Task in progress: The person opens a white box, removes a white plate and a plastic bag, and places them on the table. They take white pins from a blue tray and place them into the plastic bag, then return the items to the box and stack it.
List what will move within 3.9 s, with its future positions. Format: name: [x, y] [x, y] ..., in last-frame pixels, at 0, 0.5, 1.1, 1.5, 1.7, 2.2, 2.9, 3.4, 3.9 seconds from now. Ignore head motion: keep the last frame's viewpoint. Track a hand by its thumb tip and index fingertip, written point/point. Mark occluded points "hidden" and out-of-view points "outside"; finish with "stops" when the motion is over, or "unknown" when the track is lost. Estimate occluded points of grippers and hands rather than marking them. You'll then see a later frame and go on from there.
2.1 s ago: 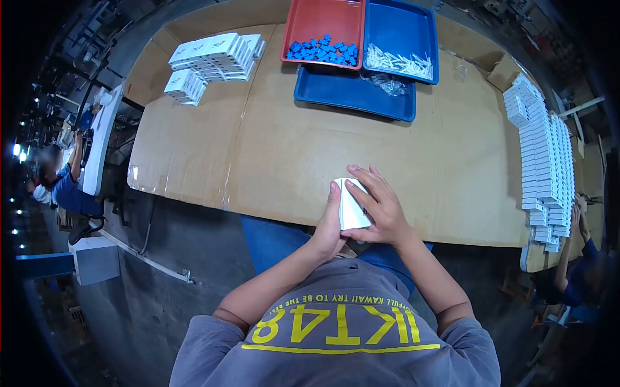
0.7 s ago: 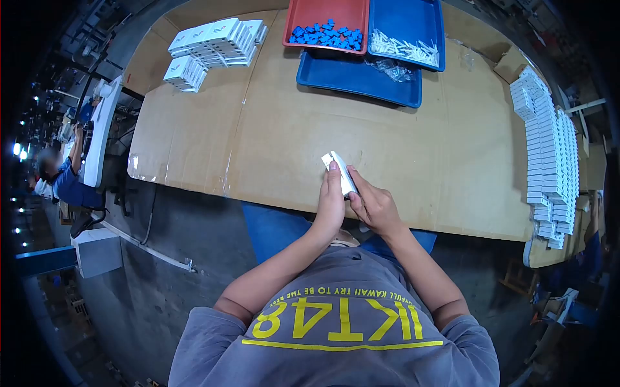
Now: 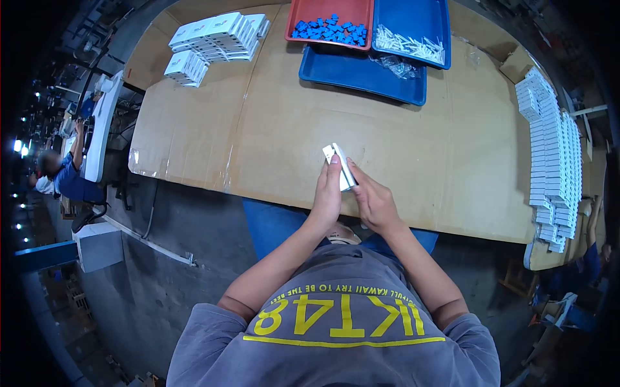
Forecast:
white square plate with patterned face: [333, 164] [350, 164] [340, 167] [342, 172] [340, 170] [344, 175] [352, 167] [350, 187] [348, 187]
flat white square box: [344, 167] [357, 165] [349, 168] [353, 173] [348, 172] [350, 174] [346, 166] [361, 188] [359, 187]
left hand: [332, 157]/[346, 158] [356, 172]/[336, 131] [330, 172]/[346, 140] [330, 179]/[347, 147] [332, 178]/[338, 138] [361, 189]/[344, 140] [352, 192]/[338, 136] [340, 157]/[371, 164] [339, 160]/[367, 169]
right hand: [354, 185]/[351, 165] [357, 176]/[362, 153] [347, 195]/[354, 167] [355, 198]/[358, 172] [357, 191]/[357, 165] [355, 178]/[353, 160] [360, 172]/[351, 159] [349, 212]/[356, 164] [348, 212]/[356, 168]

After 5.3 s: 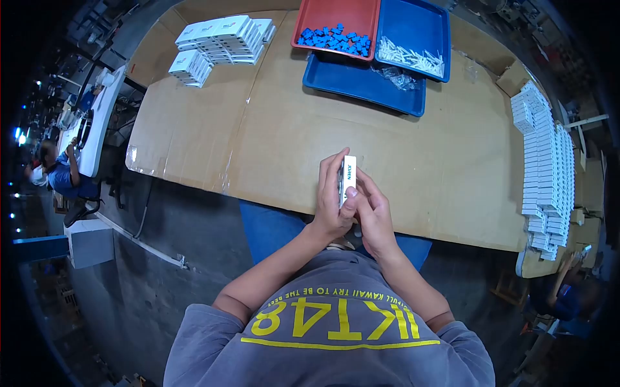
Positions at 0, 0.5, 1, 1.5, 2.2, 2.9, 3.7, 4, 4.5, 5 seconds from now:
white square plate with patterned face: [343, 182] [345, 180] [338, 167] [328, 158] [335, 140] stops
flat white square box: [350, 181] [351, 181] [378, 174] [378, 167] [378, 150] stops
small clear plastic bag: hidden hidden hidden hidden hidden hidden [375, 158] [370, 162] [355, 159] [372, 160]
left hand: [353, 194]/[343, 151] [339, 190]/[346, 157] [317, 155]/[337, 135] [320, 172]/[329, 154] [348, 170]/[345, 147] [346, 172]/[340, 146] [366, 145]/[372, 153] [357, 146]/[361, 154] [332, 144]/[341, 152] [349, 153]/[355, 156]
right hand: [348, 191]/[351, 166] [352, 190]/[352, 169] [393, 168]/[372, 163] [378, 178]/[387, 158] [364, 173]/[370, 156] [360, 73]/[383, 71] [388, 158]/[394, 149] [385, 158]/[389, 148] [401, 151]/[396, 149] [401, 145]/[385, 154]

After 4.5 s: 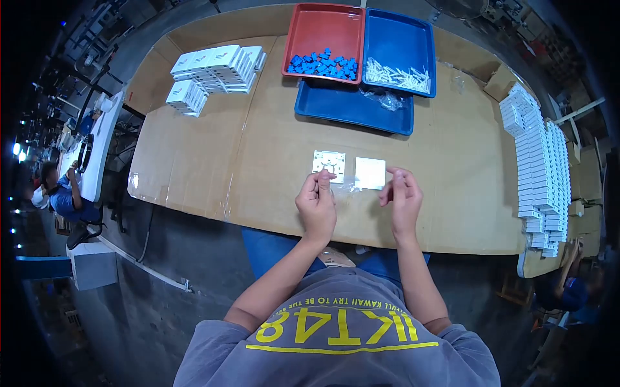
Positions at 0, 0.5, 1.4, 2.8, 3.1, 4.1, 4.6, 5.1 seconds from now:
small clear plastic bag: [347, 185] [362, 185] [352, 183] [345, 190] [343, 200] [348, 213] [351, 218] [350, 213]
left hand: [324, 173]/[334, 179] [341, 180]/[346, 182] [349, 188]/[349, 187] [338, 186]/[334, 178] [354, 211]/[352, 186] [349, 201]/[358, 206] [350, 199]/[362, 208] [347, 197]/[362, 203]
right hand: [390, 174]/[385, 171] [389, 168]/[375, 177] [356, 186]/[355, 182] [356, 190]/[353, 187] [356, 195]/[352, 192] [355, 191]/[343, 193] [355, 194]/[341, 199] [364, 179]/[353, 189]

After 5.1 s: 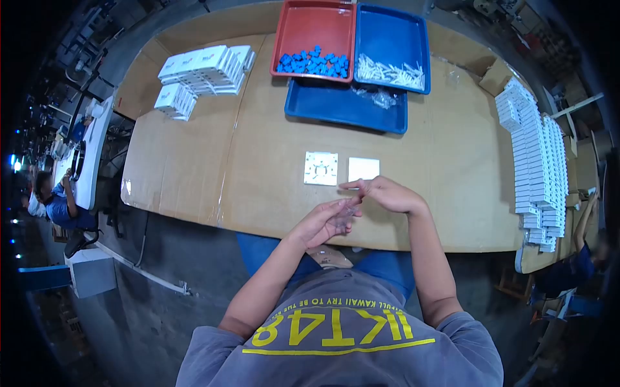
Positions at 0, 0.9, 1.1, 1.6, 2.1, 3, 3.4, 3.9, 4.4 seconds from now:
small clear plastic bag: [344, 217] [337, 201] [336, 201] [337, 201] [338, 200] [339, 200] [339, 199] [337, 199] [362, 178]
small white pin: hidden hidden hidden hidden hidden hidden [379, 71] [387, 60] [380, 152]
left hand: [340, 200]/[356, 205] [329, 187]/[348, 197] [329, 187]/[348, 197] [330, 186]/[348, 196] [332, 187]/[347, 197] [332, 187]/[350, 196] [332, 186]/[351, 195] [332, 183]/[353, 187] [351, 161]/[373, 166]
right hand: [357, 183]/[346, 192] [389, 74]/[384, 75] [388, 74]/[383, 74] [383, 71]/[380, 71] [378, 76]/[376, 74] [377, 75]/[380, 71] [377, 70]/[381, 68] [388, 58]/[386, 55] [377, 157]/[376, 153]

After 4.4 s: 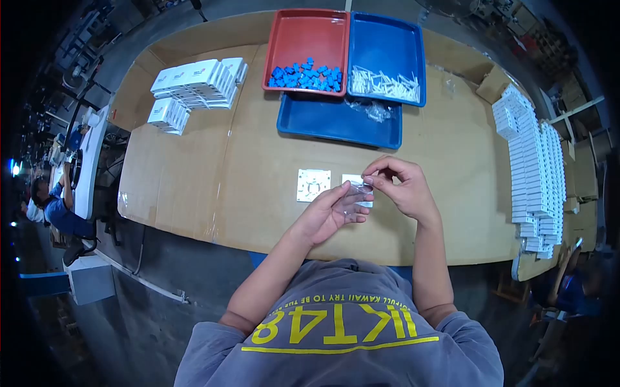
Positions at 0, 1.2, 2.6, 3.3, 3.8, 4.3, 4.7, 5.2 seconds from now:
small clear plastic bag: [354, 199] [358, 199] [347, 214] [347, 216] [344, 214] [342, 216] [346, 214] [348, 212]
small white pin: [371, 175] [363, 185] [343, 222] [343, 222] hidden hidden hidden hidden
small white pin: hidden hidden [381, 75] [351, 204] [344, 207] [341, 220] stops
left hand: [342, 183]/[365, 187] [349, 185]/[366, 187] [338, 198]/[359, 205] [341, 201]/[357, 206] [340, 203]/[354, 209] [339, 203]/[353, 205] [340, 199]/[360, 205] [341, 198]/[362, 203]
right hand: [368, 181]/[368, 176] [357, 186]/[352, 191] [381, 79]/[382, 78] [360, 206]/[357, 201] [349, 209]/[345, 210] [341, 208]/[342, 211] [373, 120]/[370, 118] [373, 87]/[368, 87]

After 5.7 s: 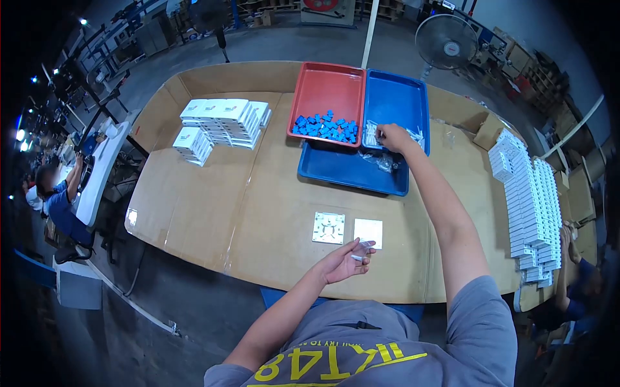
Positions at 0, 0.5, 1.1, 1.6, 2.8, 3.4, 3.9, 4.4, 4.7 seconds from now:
small white pin: hidden [395, 117] [373, 245] [369, 247] [362, 251] hidden hidden hidden hidden
small white pin: hidden hidden hidden hidden hidden hidden hidden [411, 162] [386, 223]
right hand: [383, 138]/[381, 138] [397, 117]/[396, 114] [374, 239]/[372, 236] [376, 252]/[372, 248] [362, 257]/[363, 261] [392, 143]/[390, 139] [384, 134]/[388, 129] [413, 166]/[409, 161] [392, 226]/[388, 222]

